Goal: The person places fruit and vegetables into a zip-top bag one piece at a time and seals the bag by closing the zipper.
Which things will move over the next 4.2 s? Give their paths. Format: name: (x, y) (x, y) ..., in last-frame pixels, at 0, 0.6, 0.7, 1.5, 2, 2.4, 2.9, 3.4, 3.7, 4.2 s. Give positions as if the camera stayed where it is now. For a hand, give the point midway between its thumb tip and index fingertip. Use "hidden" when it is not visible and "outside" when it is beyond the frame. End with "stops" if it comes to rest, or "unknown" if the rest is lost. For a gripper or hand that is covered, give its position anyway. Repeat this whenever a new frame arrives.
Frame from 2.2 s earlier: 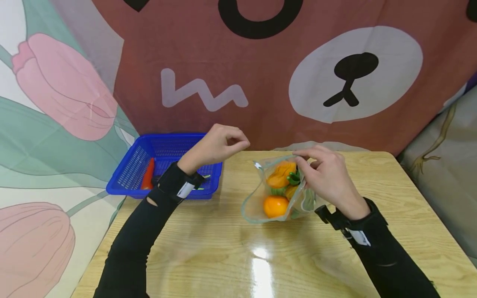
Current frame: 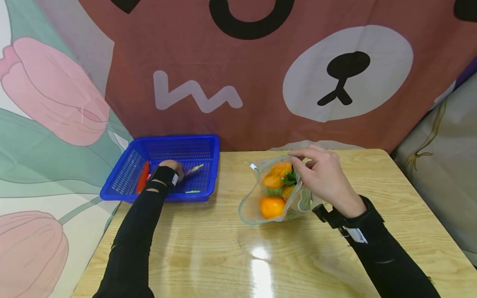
purple eggplant: (185, 173) (193, 143) (193, 138) (214, 139) (226, 153) (254, 181) (273, 188) (282, 188) (286, 183) hidden
left hand: (179, 177) (195, 148) (197, 142) (221, 143) (240, 160) (260, 187) (281, 193) (288, 193) (285, 190) (288, 183)

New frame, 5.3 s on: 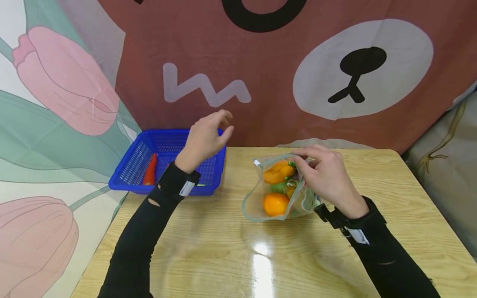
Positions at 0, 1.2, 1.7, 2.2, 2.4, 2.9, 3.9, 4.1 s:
orange-red carrot: (151, 171) hidden hidden hidden (159, 158) (167, 170) (183, 135) (195, 125)
left hand: (234, 124) (165, 146) (162, 163) (162, 171) (164, 171) (168, 169) (190, 131) (202, 122)

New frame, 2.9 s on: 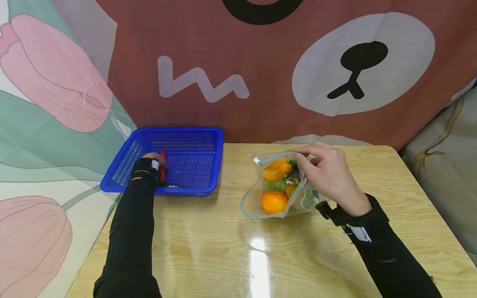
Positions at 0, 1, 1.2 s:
orange-red carrot: (162, 167) (180, 132) (192, 122)
left hand: (164, 167) (187, 128) (199, 118)

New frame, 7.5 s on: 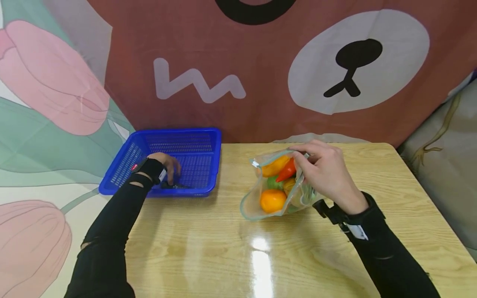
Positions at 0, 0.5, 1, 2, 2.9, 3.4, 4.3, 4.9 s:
dark eggplant with bright green stem: (176, 186) (180, 185) (186, 175) (211, 133) (259, 181) (272, 187) (292, 176) (292, 171)
left hand: (174, 180) (173, 184) (178, 178) (218, 138) (272, 183) (283, 191) (293, 185) (293, 177)

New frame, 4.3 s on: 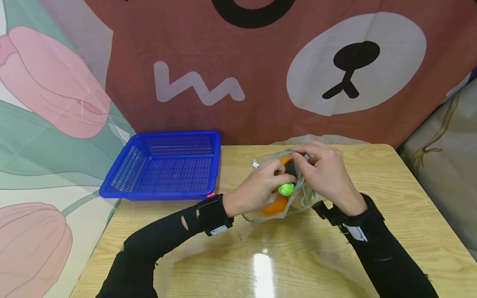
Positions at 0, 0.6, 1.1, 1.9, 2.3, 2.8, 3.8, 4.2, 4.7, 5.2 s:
clear zip-top bag: (283, 187) (284, 186) (283, 186) (281, 182) (294, 181) (289, 178) (272, 187) (272, 184) (270, 184) (265, 180)
orange-red carrot: hidden hidden hidden (290, 186) (293, 181) (284, 184) (282, 182) (281, 182) (280, 183) (276, 176)
dark eggplant with bright green stem: (289, 176) (290, 171) (290, 168) (286, 169) (301, 170) (299, 172) (294, 169) (291, 168) (284, 168) (272, 163)
left hand: (291, 186) (292, 178) (289, 178) (266, 165) (265, 161) (264, 137) (258, 133) (257, 132) (252, 135) (231, 131)
right hand: (292, 153) (292, 153) (293, 153) (293, 150) (303, 139) (316, 123) (266, 146) (259, 138) (257, 141) (272, 146)

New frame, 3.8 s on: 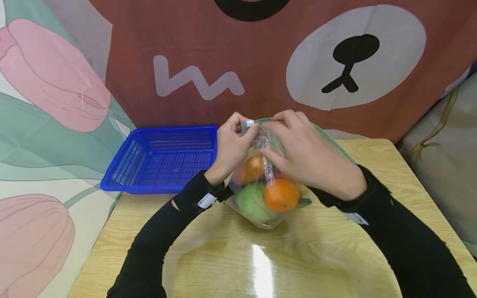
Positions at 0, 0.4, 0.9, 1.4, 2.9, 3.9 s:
clear zip-top bag: (271, 180) (271, 177) (269, 177) (264, 173) (260, 171) hidden
purple eggplant: hidden (235, 197) (234, 198) (231, 198) (225, 197) hidden
orange-red carrot: (281, 176) (280, 175) (279, 176) (276, 169) (261, 168) hidden
dark eggplant with bright green stem: (293, 162) (291, 161) (283, 162) (271, 156) (265, 154) hidden
left hand: (258, 127) (256, 126) (252, 129) (231, 125) (203, 124) unknown
right hand: (265, 140) (259, 132) (256, 135) (271, 140) (319, 150) unknown

